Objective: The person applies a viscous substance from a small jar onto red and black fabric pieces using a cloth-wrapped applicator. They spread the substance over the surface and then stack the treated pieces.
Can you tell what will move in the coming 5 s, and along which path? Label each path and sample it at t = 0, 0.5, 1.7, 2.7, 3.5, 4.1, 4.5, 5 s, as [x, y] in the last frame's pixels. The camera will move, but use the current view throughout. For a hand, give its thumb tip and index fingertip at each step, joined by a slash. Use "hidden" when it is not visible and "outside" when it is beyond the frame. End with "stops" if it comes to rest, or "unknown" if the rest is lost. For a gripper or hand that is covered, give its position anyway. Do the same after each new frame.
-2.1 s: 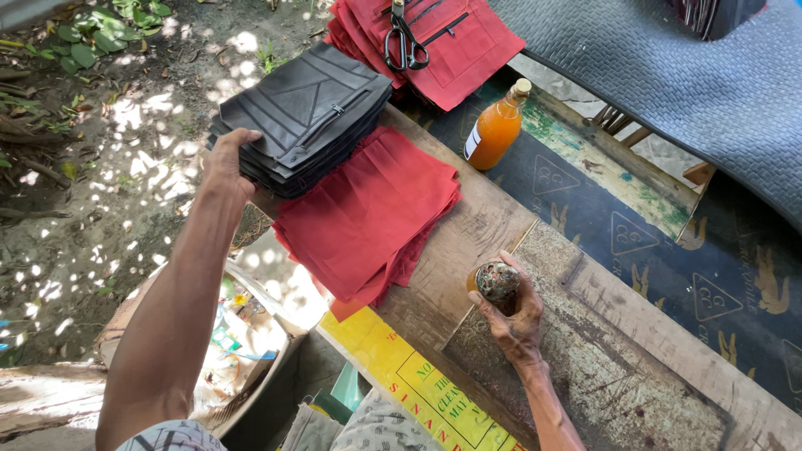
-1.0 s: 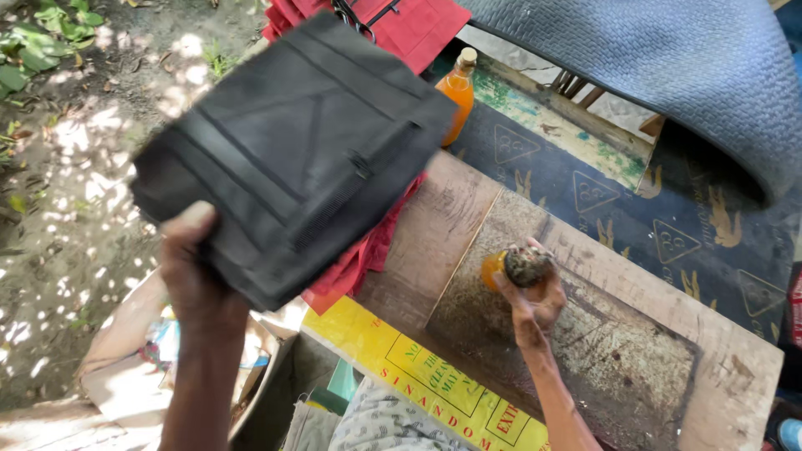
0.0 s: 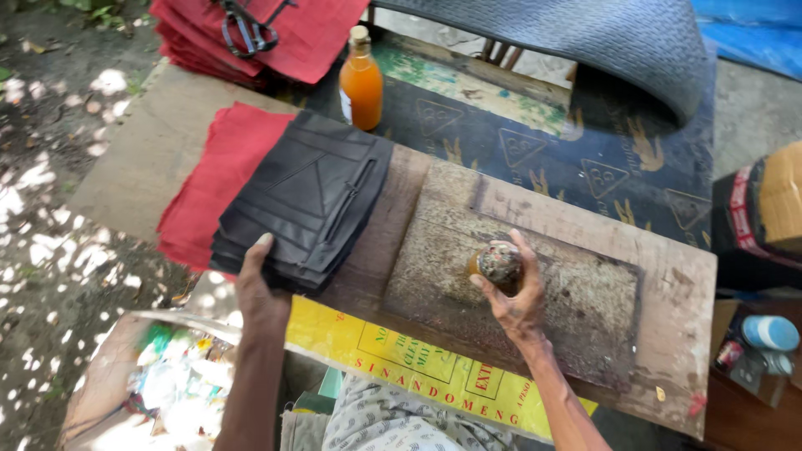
small glass jar of amber glue: [489, 267] [499, 307] [719, 393] [668, 345] [620, 312] [617, 309] [644, 310] [625, 295]
crusty dark jar lid: [500, 262] [507, 288] [549, 269] [551, 266] [670, 371] [684, 346] [684, 346] [659, 328]
left hand: [264, 240]/[269, 230] [448, 320]/[438, 249] [564, 230]/[560, 238] [552, 267]/[543, 238] [586, 382]/[585, 303] [598, 329]/[613, 276] [622, 333]/[636, 281] [362, 215]/[358, 191]
right hand: [476, 281]/[511, 236] [479, 332]/[502, 274] [675, 371]/[723, 376] [634, 350]/[683, 335] [617, 366]/[655, 351] [657, 358]/[713, 341] [661, 362]/[704, 350] [631, 400]/[623, 402]

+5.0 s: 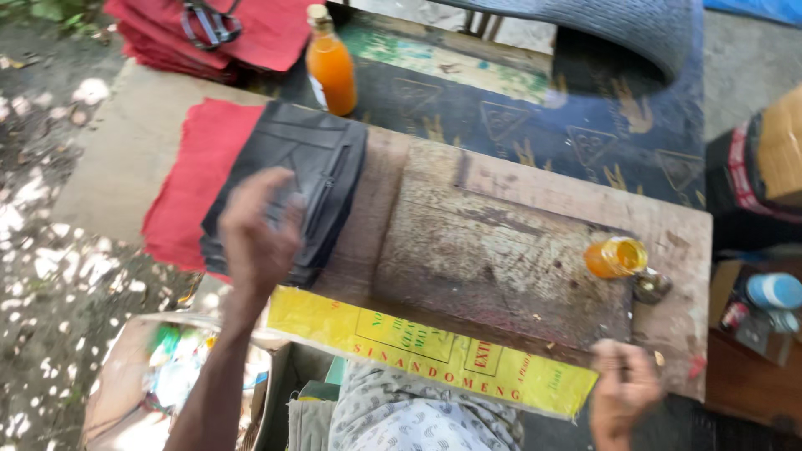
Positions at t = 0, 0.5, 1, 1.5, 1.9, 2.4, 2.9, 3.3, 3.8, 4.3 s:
black stitched leather panel with zipper: hidden [225, 167] [341, 209] [478, 251] [498, 249] [507, 248] [514, 251] stops
left hand: [311, 207]/[299, 183] [276, 225]/[259, 198] [285, 200]/[280, 199] [434, 244]/[413, 200] [472, 259]/[477, 227] [477, 263]/[486, 222] [482, 274]/[492, 228] [481, 263]/[492, 227] stops
right hand: [606, 340]/[600, 342] [314, 206]/[296, 187] [366, 213]/[354, 166] [525, 282]/[553, 250] [623, 276]/[605, 244] [648, 283]/[633, 245] [716, 321]/[727, 308] [527, 371]/[559, 322] [478, 365]/[494, 310] [528, 363]/[550, 308]

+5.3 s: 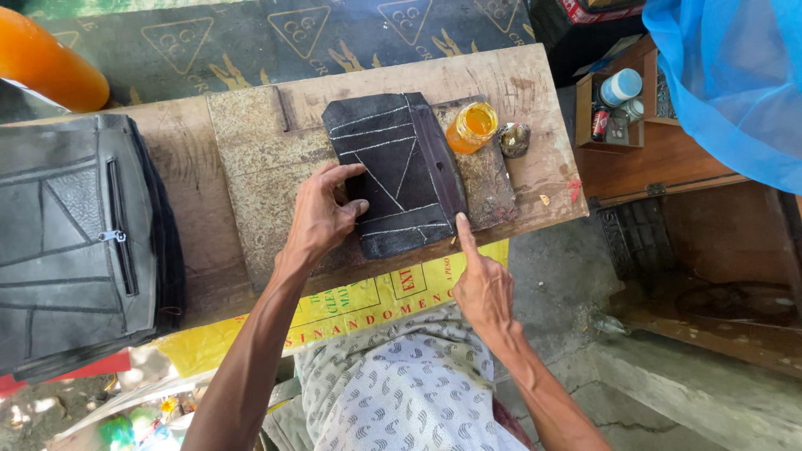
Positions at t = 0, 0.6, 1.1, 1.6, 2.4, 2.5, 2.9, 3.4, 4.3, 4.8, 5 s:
black stitched leather panel with zipper: [395, 174] [392, 176] [395, 176] [395, 175] [392, 177] [393, 177] [394, 177] [390, 174] [393, 170] [393, 173] [361, 162]
left hand: [366, 207]/[364, 168] [363, 207]/[361, 167] [364, 209]/[360, 168] [364, 209]/[361, 169] [363, 210]/[358, 169] [363, 210]/[359, 170] [363, 209]/[360, 171] [359, 208]/[358, 168] [360, 205]/[360, 166] [352, 135]/[343, 110] [306, 138]/[296, 114]
right hand: [473, 272]/[469, 214] [474, 273]/[451, 219] [466, 291]/[460, 233] [407, 303]/[382, 256] [509, 160]/[476, 129] [508, 158]/[476, 133] [541, 146]/[506, 147] [466, 277]/[462, 214] [404, 305]/[377, 248] [428, 254]/[407, 241] [505, 170]/[523, 108]

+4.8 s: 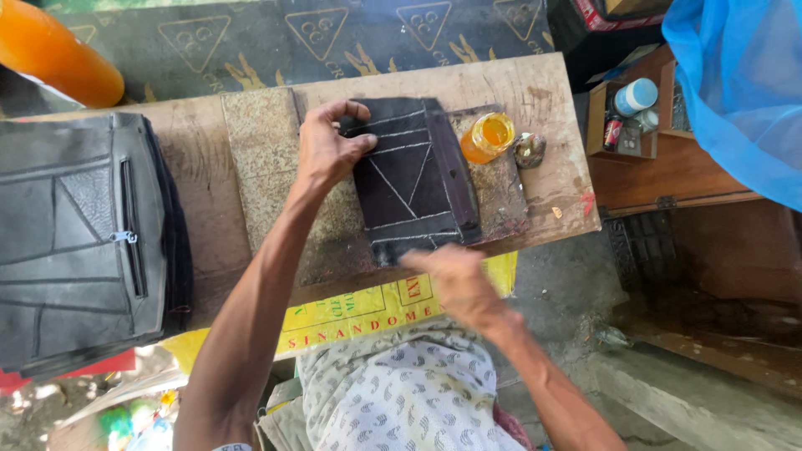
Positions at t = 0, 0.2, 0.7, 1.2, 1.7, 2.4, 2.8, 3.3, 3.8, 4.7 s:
small glass jar of amber glue: [487, 138] [487, 138] [575, 191] [556, 173] stops
black stitched leather panel with zipper: [410, 179] [378, 167] [380, 221] [426, 203] [435, 203] [444, 196] stops
left hand: [371, 139]/[362, 113] [324, 141]/[315, 116] [324, 250]/[314, 217] [382, 239]/[371, 195] [387, 236]/[379, 192] [393, 232]/[386, 183] [388, 221]/[389, 185] stops
right hand: [442, 263]/[421, 249] [524, 182]/[547, 120] [552, 204]/[624, 127] [547, 193]/[578, 132] [578, 192]/[555, 167] [550, 260]/[554, 213] [498, 294]/[514, 230] [449, 299]/[442, 244] [437, 300]/[428, 240] [443, 308]/[419, 259]

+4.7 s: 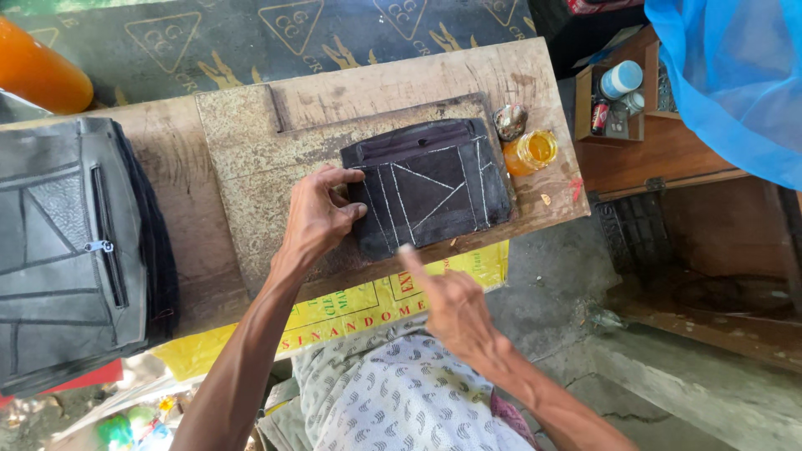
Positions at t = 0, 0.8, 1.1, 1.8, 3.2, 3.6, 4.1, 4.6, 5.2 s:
black stitched leather panel with zipper: [427, 187] [427, 194] [428, 193] [421, 181] [427, 159] stops
left hand: [364, 211]/[363, 176] [413, 187]/[406, 133] [414, 188]/[407, 122] [395, 167]/[407, 143] [394, 204]/[397, 156] stops
right hand: [431, 294]/[403, 247] [506, 266]/[500, 206] [521, 263]/[512, 202] [563, 190]/[538, 153] [432, 293]/[420, 246] [438, 289]/[429, 237] [434, 287]/[411, 232] [489, 268]/[476, 212] [442, 278]/[416, 227]

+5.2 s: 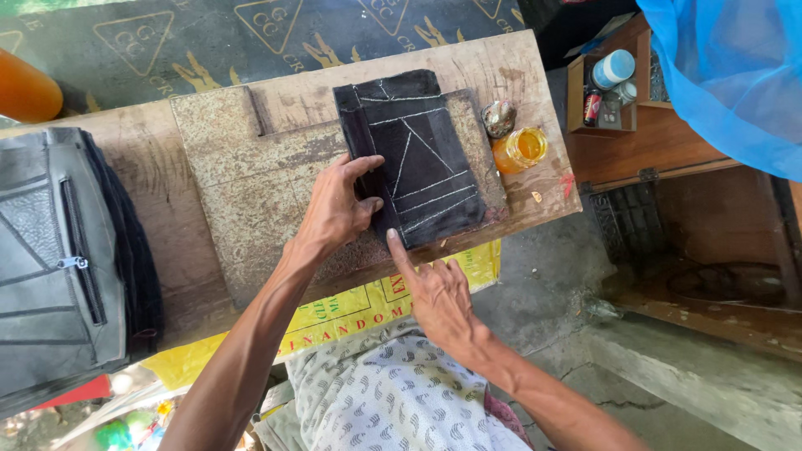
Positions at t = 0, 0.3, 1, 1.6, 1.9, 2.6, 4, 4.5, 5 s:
black stitched leather panel with zipper: [410, 159] [407, 164] [408, 163] [407, 164] [410, 160] [392, 162] [399, 190] stops
left hand: [377, 207]/[380, 158] [375, 208]/[378, 160] [374, 209]/[376, 161] [383, 172]/[359, 121] [377, 112]/[376, 61] [345, 183]/[338, 132] [362, 218]/[324, 190] [360, 216]/[325, 188] [355, 212]/[317, 169]
right hand: [431, 281]/[403, 229] [432, 285]/[393, 245] [430, 290]/[389, 247] [497, 276]/[474, 220] [510, 252]/[484, 221] [563, 172]/[538, 144] [479, 275]/[480, 216] [440, 300]/[431, 240] [419, 297]/[415, 239]

